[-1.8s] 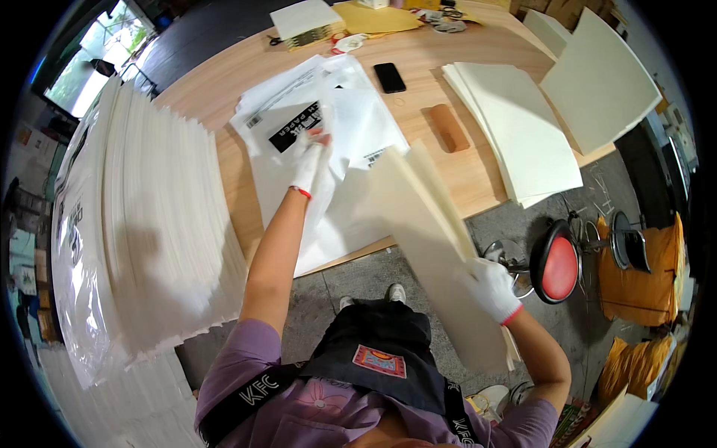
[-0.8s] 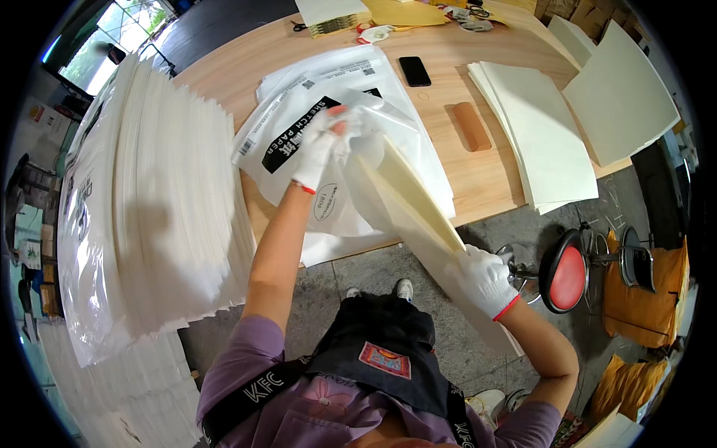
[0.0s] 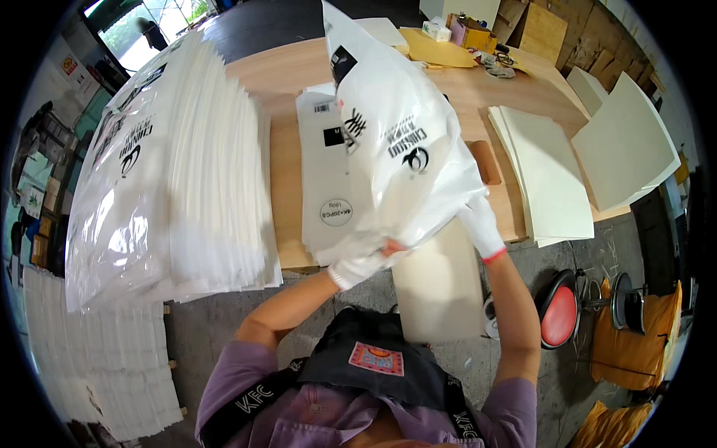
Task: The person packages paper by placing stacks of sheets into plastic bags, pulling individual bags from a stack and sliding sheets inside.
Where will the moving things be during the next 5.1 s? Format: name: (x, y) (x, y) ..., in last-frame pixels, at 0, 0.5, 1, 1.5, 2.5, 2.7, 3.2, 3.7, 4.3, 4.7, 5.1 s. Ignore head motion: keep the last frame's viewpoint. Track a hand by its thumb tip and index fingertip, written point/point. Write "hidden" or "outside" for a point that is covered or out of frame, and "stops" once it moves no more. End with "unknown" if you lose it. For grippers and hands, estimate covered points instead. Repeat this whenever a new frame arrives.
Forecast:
printed plastic sketch paper bag: (398, 140) (372, 181) (378, 202) (392, 220) (310, 180) (118, 164) (116, 182) (121, 155) stops
stack of cream paper sheets: (437, 269) (402, 287) (379, 318) hidden hidden hidden hidden hidden hidden hidden hidden
stack of cream paper sheets: (546, 170) (546, 170) (546, 170) (546, 170) (546, 170) (546, 170) (546, 170) (546, 170) (551, 178) (559, 188) (499, 240)
left hand: (394, 246)/(398, 246) (411, 250)/(414, 245) (309, 288)/(309, 281) (315, 316)/(318, 310) (195, 268)/(188, 241) unknown
right hand: (455, 198)/(449, 193) (436, 248)/(448, 232) (450, 293)/(457, 270) (466, 315)/(467, 291) (398, 236)/(384, 225) (294, 139)/(280, 143) (180, 111)/(192, 148) (510, 230)/(515, 228) (540, 228)/(545, 229) (537, 235)/(540, 241) (538, 266)/(537, 259)

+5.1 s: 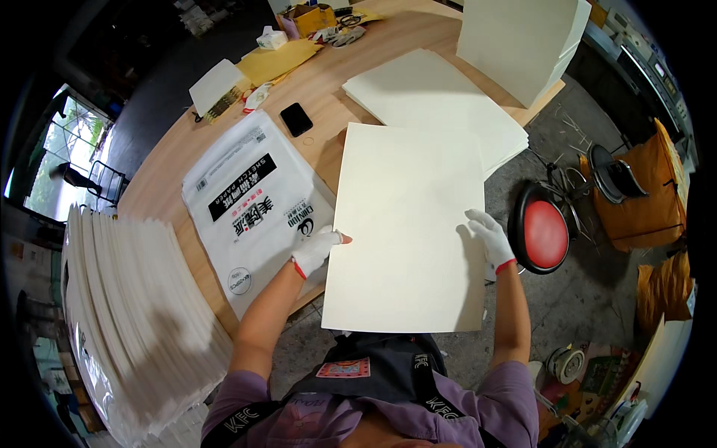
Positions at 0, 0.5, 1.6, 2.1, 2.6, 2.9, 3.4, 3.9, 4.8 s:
printed plastic sketch paper bag: (258, 207) (258, 207) (270, 237) (266, 228) (277, 242) (288, 280) (296, 241) (246, 260) (84, 349)
stack of cream paper sheets: (406, 226) (421, 215) (343, 297) (332, 322) (314, 344) hidden hidden hidden hidden
left hand: (350, 236)/(355, 236) (435, 285)/(424, 242) (223, 210)/(229, 199) (302, 293)/(301, 290) (261, 342)/(254, 344) (286, 385)/(284, 382) (266, 341)/(274, 337) (173, 335)/(184, 311) (177, 429)/(175, 421)
right hand: (471, 222)/(469, 211) (438, 225)/(443, 235) (362, 311)/(375, 300) (320, 294)/(319, 289) (387, 288)/(383, 275) (396, 358)/(373, 351) (393, 265)/(399, 258) (336, 287)/(328, 282) (141, 290)/(155, 296)

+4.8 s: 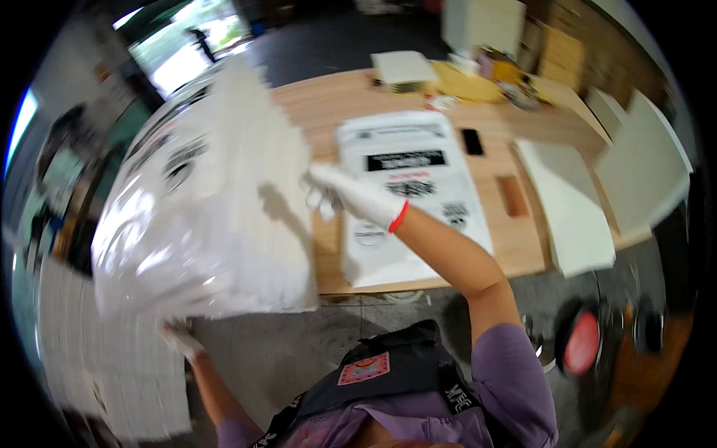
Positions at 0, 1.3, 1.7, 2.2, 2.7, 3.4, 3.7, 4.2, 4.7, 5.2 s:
printed plastic sketch paper bag: (409, 190) (409, 190) (409, 190) (409, 190) (384, 191) (390, 186) (400, 198) (423, 201) (409, 213) (410, 261)
stack of cream paper sheets: (566, 204) (556, 254) (539, 267) (543, 273) (504, 254) (469, 263) (494, 267) (480, 322) (413, 310) hidden
left hand: (161, 327)/(163, 317) (485, 257)/(483, 259) (501, 271)/(490, 249) (440, 272)/(435, 261) (406, 242)/(408, 240) (393, 198)/(399, 190) (416, 172)/(423, 160) (481, 275)/(484, 274) (440, 297)/(440, 292) (340, 341)/(329, 344)
right hand: (315, 169)/(309, 187) (507, 306)/(511, 298) (545, 279)/(540, 269) (542, 282)/(541, 301) (504, 304)/(506, 301) (477, 309)/(483, 306) (506, 320)/(514, 315) (461, 261)/(462, 253) (459, 292)/(466, 277) (473, 333)/(474, 314)

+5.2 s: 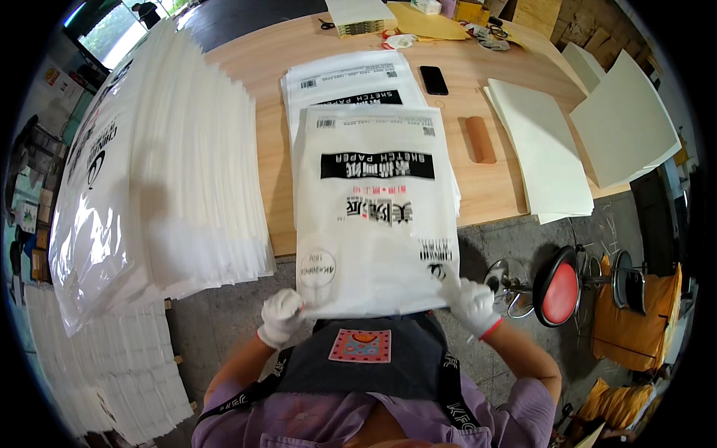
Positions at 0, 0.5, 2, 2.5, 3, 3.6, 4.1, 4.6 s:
printed plastic sketch paper bag: (375, 211) (377, 212) (94, 185) (92, 179) stops
stack of cream paper sheets: (541, 146) (541, 146) (541, 146) (541, 146) (541, 146) (553, 155) (519, 202) (521, 199)
left hand: (308, 303)/(297, 307) (312, 324)/(305, 323) (53, 279)/(55, 275) (297, 324)/(301, 312) (360, 307)/(368, 298) (460, 234)/(461, 228) (465, 214)/(464, 214) (503, 279)/(503, 240)
right hand: (450, 288)/(450, 267) (453, 298)/(457, 276) (122, 129)/(158, 150) outside/(254, 445) (427, 232)/(425, 228) (540, 206)/(538, 198) (506, 256)/(510, 235) (532, 228)/(525, 219)

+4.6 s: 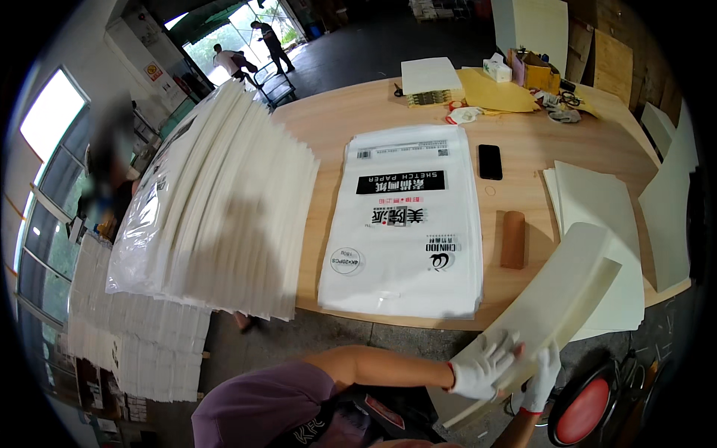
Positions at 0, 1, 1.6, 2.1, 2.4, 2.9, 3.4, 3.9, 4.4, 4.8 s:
printed plastic sketch paper bag: (403, 218) (405, 224) (400, 226) (387, 234) (385, 233) (391, 257) (390, 297) (411, 271) (326, 221) (130, 179)
stack of cream paper sheets: (538, 314) (475, 336) (410, 386) (375, 388) (376, 388) (391, 378) hidden hidden hidden hidden
left hand: (495, 395)/(513, 353) (396, 288)/(399, 287) (397, 203)/(405, 195) (419, 265)/(431, 253) (427, 350)/(438, 338) (388, 361)/(395, 356) (313, 369)/(308, 364) (323, 324)/(332, 324) (199, 274)/(203, 255) (74, 230)/(77, 226)
right hand: (545, 348)/(547, 334) (511, 367)/(517, 380) (469, 394)/(482, 401) (438, 343)/(451, 341) (420, 297)/(430, 283) (467, 338)/(481, 319) (433, 414)/(432, 394) (467, 356)/(470, 349) (396, 313)/(393, 298) (168, 180)/(185, 193)

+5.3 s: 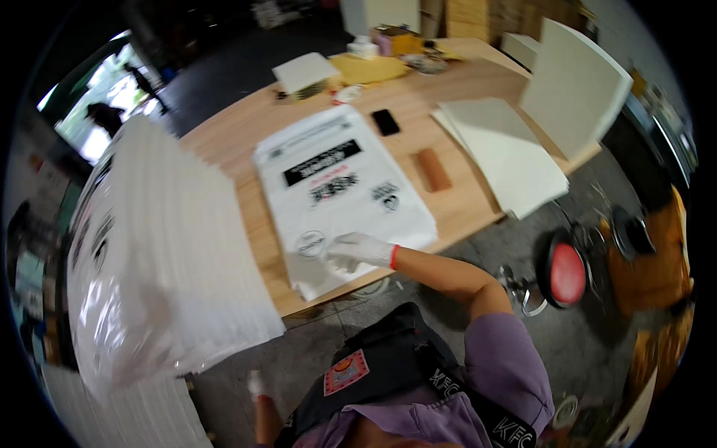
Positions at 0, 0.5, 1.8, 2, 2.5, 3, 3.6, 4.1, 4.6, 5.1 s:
printed plastic sketch paper bag: (339, 193) (339, 193) (339, 193) (339, 193) (325, 193) (352, 199) (349, 218) (359, 261) (351, 237) (256, 228)
stack of cream paper sheets: (504, 151) (509, 152) (490, 217) (490, 209) (405, 235) (444, 298) (401, 307) hidden hidden hidden
left hand: (258, 367)/(253, 364) (405, 280)/(406, 277) (470, 261)/(466, 237) (375, 250)/(367, 247) (332, 197)/(334, 189) (442, 230)/(452, 222) (352, 296)/(349, 292) (307, 346)/(310, 355) (302, 320)/(302, 317) (165, 288)/(164, 254)
right hand: (333, 248)/(332, 254) (500, 213)/(507, 204) (498, 223)/(495, 228) (501, 225)/(498, 230) (450, 269)/(459, 267) (405, 255)/(413, 245) (440, 262)/(438, 234) (445, 332)/(431, 325) (444, 268)/(443, 271) (366, 258)/(355, 256)

